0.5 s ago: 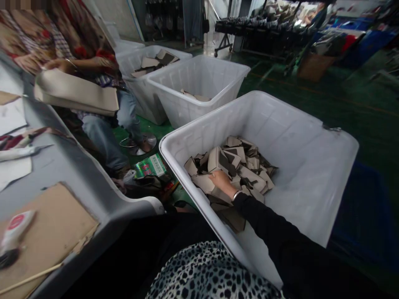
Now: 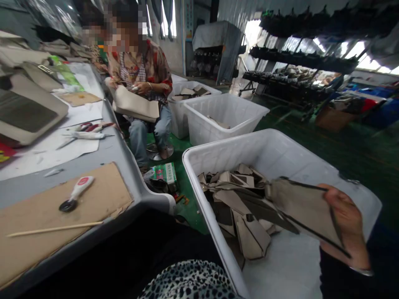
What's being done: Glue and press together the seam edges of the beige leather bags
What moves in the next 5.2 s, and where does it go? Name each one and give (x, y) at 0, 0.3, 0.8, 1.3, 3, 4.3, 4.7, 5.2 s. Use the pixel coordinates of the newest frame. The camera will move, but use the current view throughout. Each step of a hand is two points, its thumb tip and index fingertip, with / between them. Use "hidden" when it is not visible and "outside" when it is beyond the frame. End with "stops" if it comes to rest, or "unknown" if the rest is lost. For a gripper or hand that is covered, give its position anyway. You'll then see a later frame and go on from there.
beige leather bag: (290, 208) (211, 290) outside outside hidden hidden outside outside
thin wooden glue stick: (55, 228) (55, 228) (55, 228) (55, 228) (49, 236) (95, 197) (102, 189) (41, 275)
right hand: (325, 187)/(311, 189) (231, 200)/(217, 212) (52, 292)/(64, 289) (58, 298)/outside (49, 234)/(54, 237) (76, 208)/(76, 209) (79, 201)/(86, 198) outside/(28, 297)

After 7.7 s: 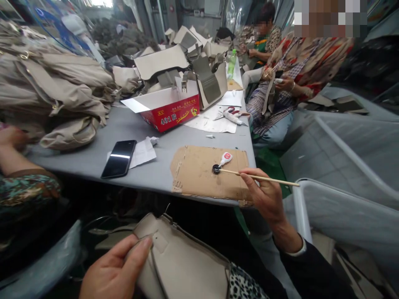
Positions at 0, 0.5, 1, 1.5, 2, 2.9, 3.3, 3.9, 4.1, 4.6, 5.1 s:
beige leather bag: (187, 264) (219, 252) (229, 244) (234, 246) (234, 245) (229, 265) (200, 276) (204, 273) (205, 273) (210, 279) (212, 282)
thin wooden glue stick: (259, 177) (246, 177) (265, 189) (262, 204) (262, 206) (252, 196) (253, 180) (252, 173) (250, 178) (242, 212) (242, 217)
left hand: (155, 234)/(149, 245) (188, 217)/(184, 233) (197, 210)/(192, 229) (204, 211)/(200, 230) (206, 212)/(201, 231) (197, 214)/(190, 235) (187, 229)/(178, 249) unknown
right hand: (242, 176)/(239, 175) (233, 176)/(229, 174) (243, 189)/(239, 188) (235, 204)/(231, 206) (237, 207)/(233, 208) (251, 194)/(248, 195) (246, 180)/(243, 182) (238, 172)/(236, 172) (239, 179)/(239, 180) (232, 212)/(230, 216) (231, 216)/(229, 220)

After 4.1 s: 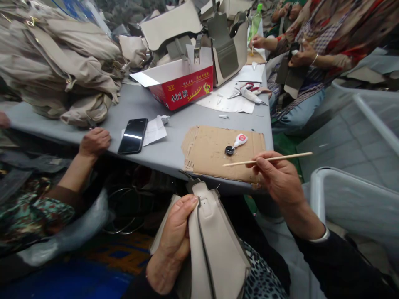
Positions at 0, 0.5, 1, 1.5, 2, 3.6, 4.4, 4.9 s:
beige leather bag: (215, 243) (220, 248) (222, 251) (219, 247) (212, 237) (193, 256) (199, 298) outside
thin wooden glue stick: (268, 159) (255, 193) (255, 197) (274, 185) (258, 186) (234, 161) stops
left hand: (201, 198)/(197, 200) (202, 199)/(197, 201) (202, 201)/(199, 202) (199, 198)/(196, 199) (196, 189)/(194, 202) (179, 205)/(176, 215) (185, 240)/(185, 244) (185, 245)/(182, 250)
right hand: (256, 160)/(254, 162) (245, 192)/(242, 196) (244, 196)/(241, 199) (257, 183)/(257, 180) (246, 189)/(237, 185) (213, 191)/(199, 185) (202, 235)/(198, 232) (201, 243)/(198, 236)

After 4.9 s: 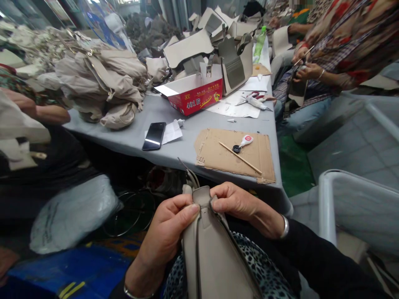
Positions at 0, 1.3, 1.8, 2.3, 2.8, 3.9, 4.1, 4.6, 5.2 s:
beige leather bag: (213, 251) (216, 239) (219, 235) (221, 235) (222, 236) (225, 237) (226, 238) (228, 236) (229, 234)
left hand: (201, 206)/(197, 216) (196, 198)/(190, 211) (198, 196)/(191, 208) (202, 198)/(202, 207) (204, 196)/(202, 206) (209, 201)/(195, 213) (207, 200)/(197, 212) (209, 198)/(201, 210) (211, 197)/(203, 208)
right hand: (212, 209)/(209, 211) (207, 200)/(206, 205) (209, 192)/(208, 201) (207, 196)/(207, 202) (214, 193)/(212, 201) (213, 196)/(214, 203) (214, 194)/(214, 203) (216, 197)/(215, 201) (219, 192)/(216, 199)

